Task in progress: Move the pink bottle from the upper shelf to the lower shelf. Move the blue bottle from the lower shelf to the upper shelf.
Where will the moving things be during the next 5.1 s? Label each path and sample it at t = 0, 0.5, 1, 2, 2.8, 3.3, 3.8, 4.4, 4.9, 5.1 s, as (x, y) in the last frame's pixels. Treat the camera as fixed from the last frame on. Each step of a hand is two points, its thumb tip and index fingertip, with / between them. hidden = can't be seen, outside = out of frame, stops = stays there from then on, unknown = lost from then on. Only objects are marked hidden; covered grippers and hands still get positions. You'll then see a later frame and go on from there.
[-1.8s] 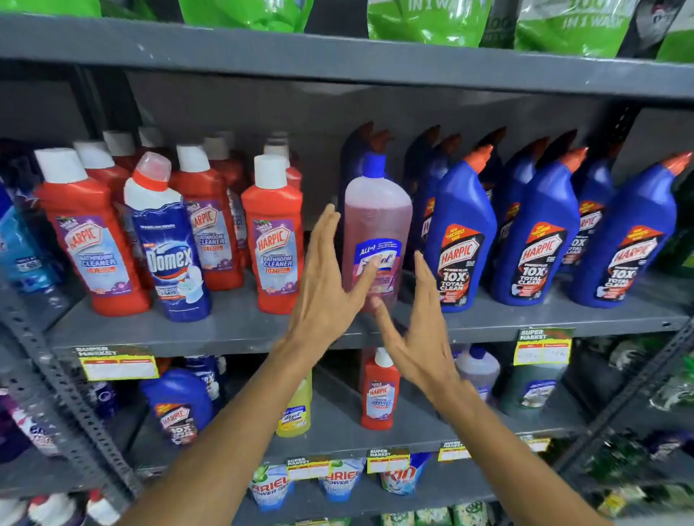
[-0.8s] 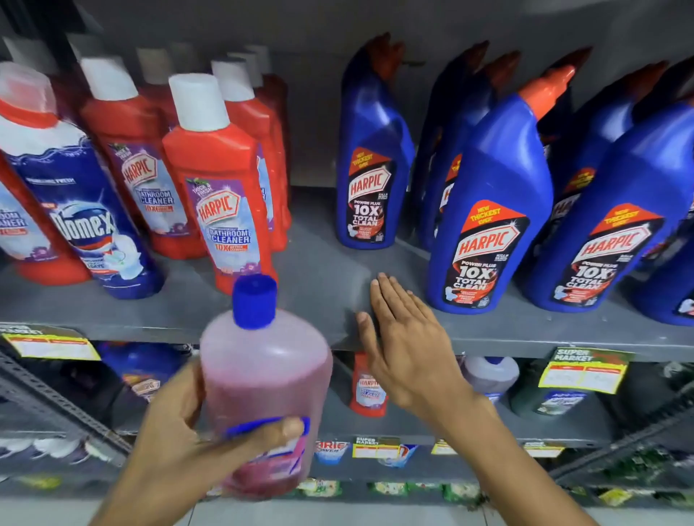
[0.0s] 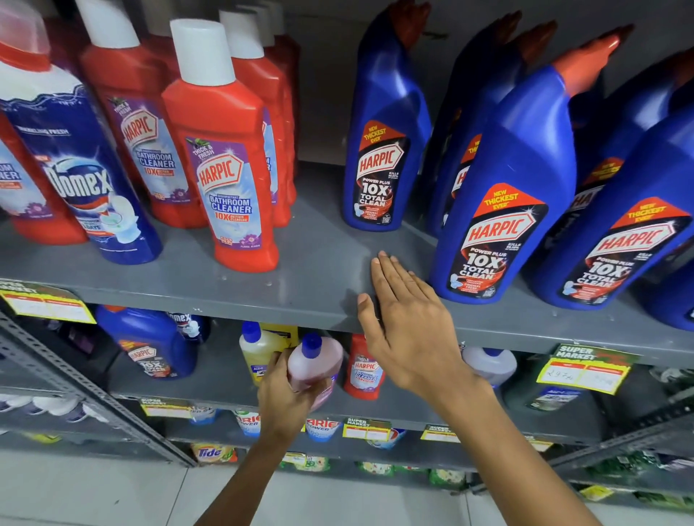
pink Lizol bottle with blue cap: (314, 370) (315, 363) (316, 361) (313, 356) stops
blue Harpic bottle with orange cap: (146, 342) (146, 342) (146, 342) (146, 342) (149, 352) (144, 407) (313, 224) (364, 179) (368, 175) (369, 175)
left hand: (330, 383)/(300, 352) (327, 374)/(299, 343) (330, 371)/(301, 342) (149, 381)/(132, 352) (147, 373)/(138, 352) (151, 443)/(151, 402) (316, 310)/(292, 231) (365, 224)/(346, 169) (369, 219)/(355, 164) (372, 218)/(355, 167)
right hand: (365, 297)/(378, 259) (365, 298)/(379, 260) (364, 299)/(378, 261) (189, 381)/(211, 349) (197, 381)/(216, 353) (234, 414)/(234, 376) (397, 299)/(408, 258) (400, 306)/(405, 279) stops

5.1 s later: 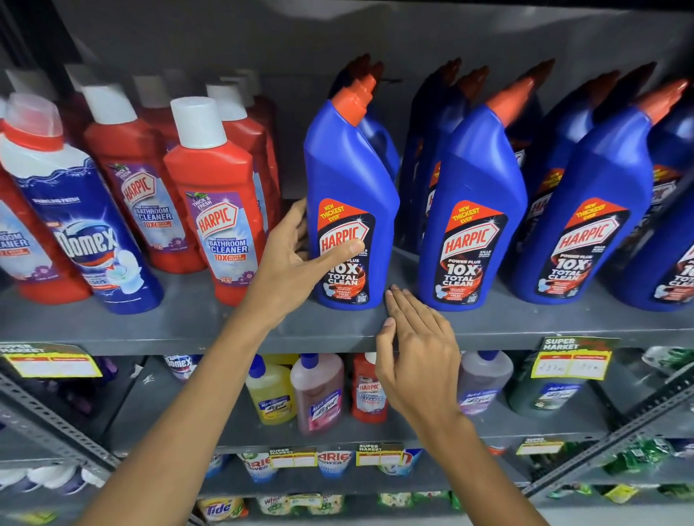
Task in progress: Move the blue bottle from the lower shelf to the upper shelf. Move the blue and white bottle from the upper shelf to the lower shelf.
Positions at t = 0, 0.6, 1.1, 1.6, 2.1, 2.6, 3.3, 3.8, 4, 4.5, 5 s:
blue Harpic bottle with orange cap: (350, 206) (346, 227) stops
blue and white Domex bottle: (78, 217) (78, 217) (80, 213) outside (90, 411) (149, 402) (162, 400) (162, 399) (158, 400) stops
left hand: (357, 243)/(337, 201) (209, 298)/(196, 293) (113, 255)/(84, 212) (33, 317)/outside (116, 441)/(102, 395) (157, 427)/(146, 392) (161, 424)/(155, 396) (165, 426)/(155, 393) (164, 426)/(144, 396) (277, 496)/(260, 483) (375, 426)/(349, 401)
right hand: (392, 321)/(394, 296) (340, 333)/(346, 294) (157, 315)/(173, 286) (166, 321)/(180, 292) (165, 317)/(180, 289) (165, 317)/(180, 289) (165, 318)/(179, 289) (164, 319)/(177, 291) (161, 323)/(168, 291) (310, 429)/(299, 401) (406, 431)/(416, 404)

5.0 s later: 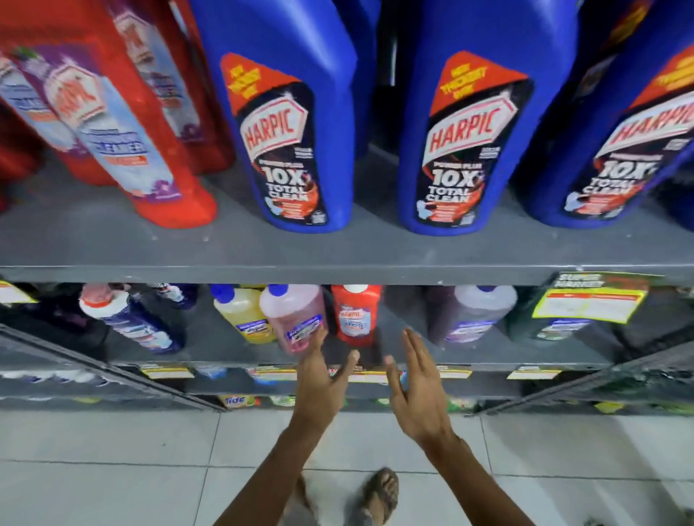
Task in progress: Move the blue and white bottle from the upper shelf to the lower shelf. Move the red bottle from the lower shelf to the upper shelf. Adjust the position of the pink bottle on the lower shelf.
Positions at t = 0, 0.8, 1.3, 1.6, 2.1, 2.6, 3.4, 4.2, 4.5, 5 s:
pink Lizol bottle with blue cap: (294, 316) (294, 316) (294, 316) (294, 316) (294, 316) (294, 316) (294, 316) (291, 316) (302, 317) (352, 319)
red Harpic bottle with white cap: (356, 312) (359, 317) (287, 343) (60, 272) outside outside (62, 211) stops
left hand: (354, 355)/(329, 328) (366, 333)/(339, 304) (305, 371)/(280, 329) (75, 307)/(44, 248) outside outside outside (308, 334)/(277, 306) (311, 330)/(285, 307) (351, 333)/(331, 300)
right hand: (387, 360)/(402, 333) (386, 353)/(401, 327) (359, 355)/(355, 322) (218, 301)/(211, 247) (99, 253)/(104, 210) (88, 254)/(109, 219) (80, 261)/(92, 220) (376, 352)/(393, 325) (387, 354)/(402, 330) (387, 359)/(401, 334)

